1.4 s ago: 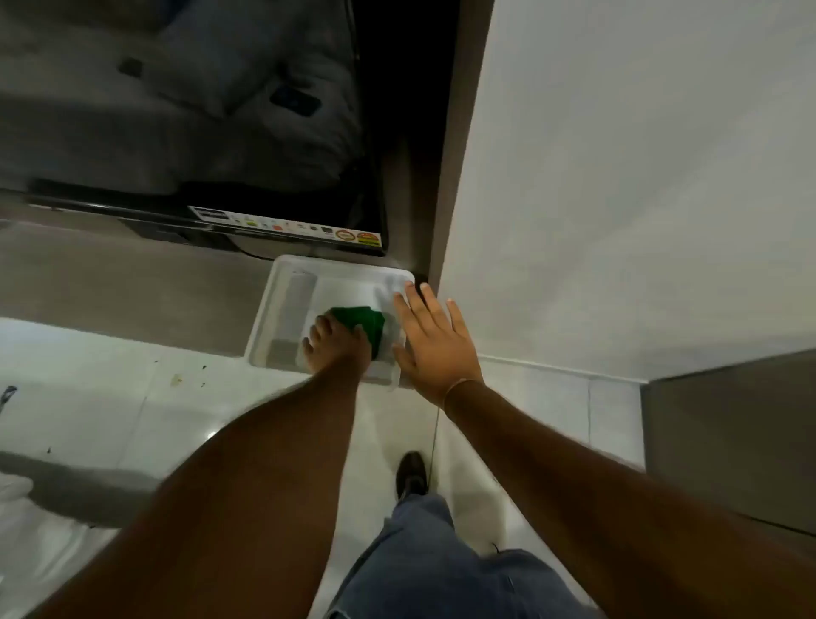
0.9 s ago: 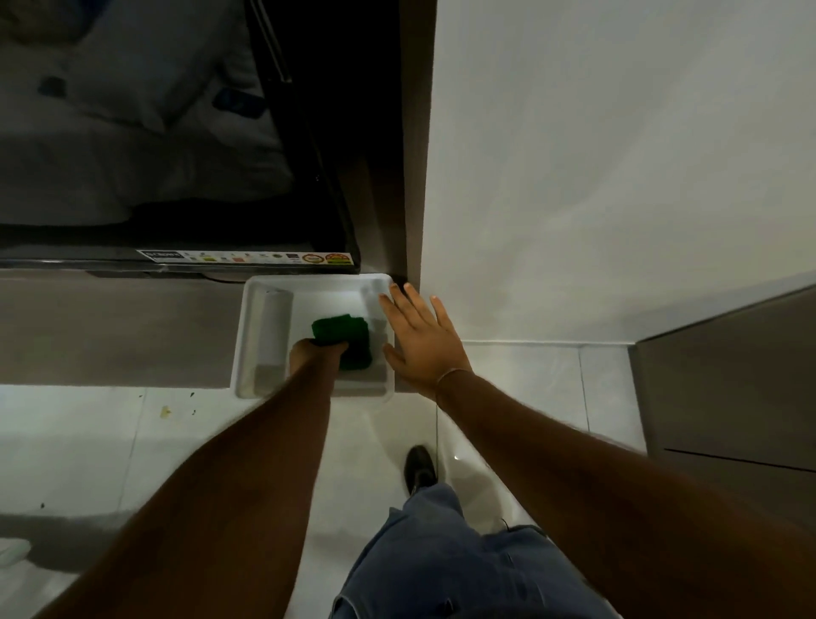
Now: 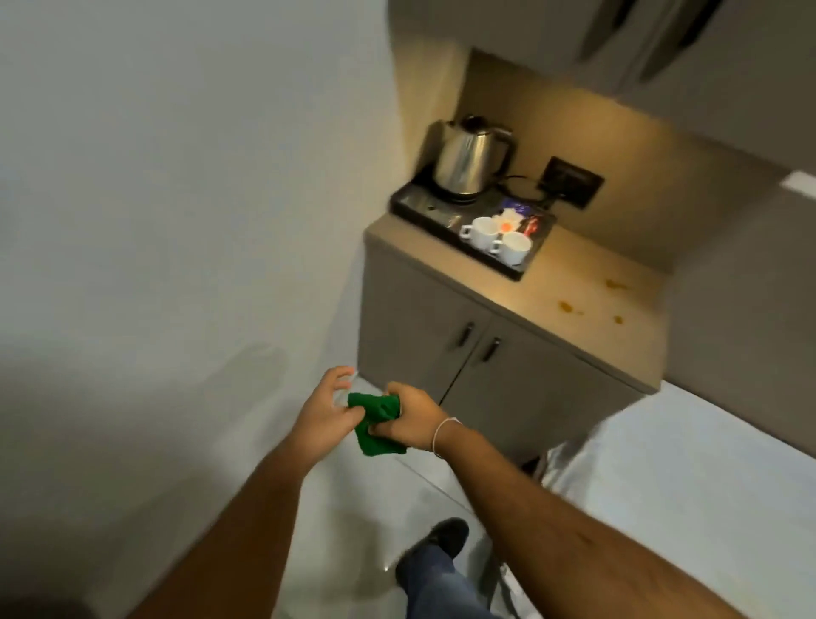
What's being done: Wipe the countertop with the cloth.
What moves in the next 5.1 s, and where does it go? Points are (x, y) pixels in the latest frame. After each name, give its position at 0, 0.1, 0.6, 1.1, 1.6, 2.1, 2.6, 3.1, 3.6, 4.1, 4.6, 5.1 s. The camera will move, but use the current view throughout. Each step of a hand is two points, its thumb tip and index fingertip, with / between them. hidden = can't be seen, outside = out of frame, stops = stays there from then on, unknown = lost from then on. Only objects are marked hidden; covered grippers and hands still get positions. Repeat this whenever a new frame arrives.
green cloth: (376, 422) (441, 386) (680, 307) (611, 326) (573, 323) (582, 309) (579, 272) (648, 277) (571, 264) (561, 301) (668, 292) (584, 282)
left hand: (360, 414)/(358, 375) (415, 374)/(412, 335) (533, 339)/(532, 286) (525, 346)/(524, 287) (518, 341)/(510, 281) (535, 341)/(526, 280) (537, 347)/(526, 281) (542, 347)/(525, 283) (546, 346)/(525, 280) (546, 343)/(526, 279) (543, 346)/(524, 281) (528, 330)/(527, 276)
right hand: (374, 433)/(386, 416) (436, 392)/(444, 377) (669, 314)/(683, 307) (598, 343)/(610, 308) (566, 346)/(564, 309) (574, 332)/(575, 294) (570, 287)/(572, 259) (629, 282)/(640, 265) (559, 276)/(564, 249) (547, 322)/(551, 287) (652, 301)/(666, 285) (579, 292)/(587, 273)

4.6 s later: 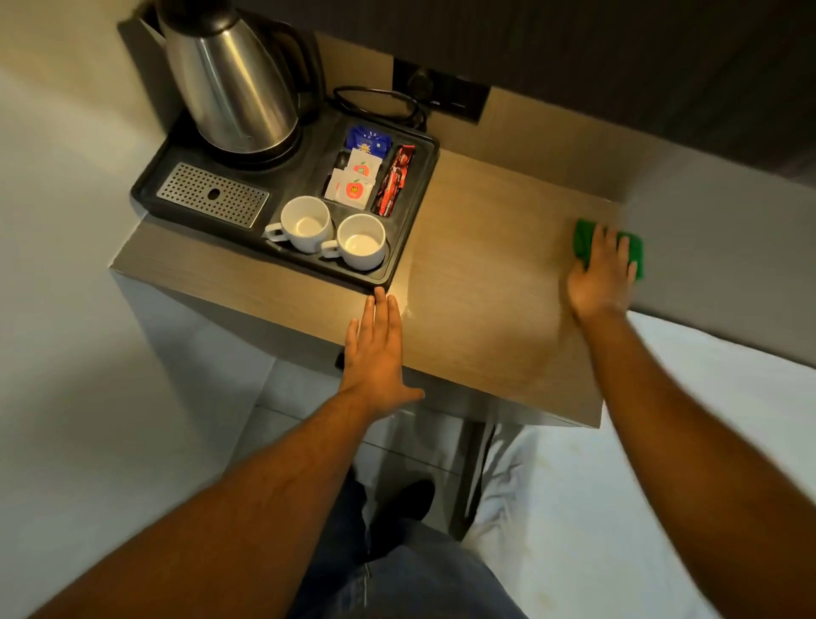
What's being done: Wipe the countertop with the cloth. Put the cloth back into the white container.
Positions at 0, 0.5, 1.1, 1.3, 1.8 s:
green cloth: (608, 249) (475, 280) (92, 260) outside outside
left hand: (428, 392)/(384, 296) (399, 383)/(380, 299) (99, 386)/outside outside outside
right hand: (585, 268)/(607, 233) (467, 302)/(478, 262) (152, 299)/(102, 221) outside outside

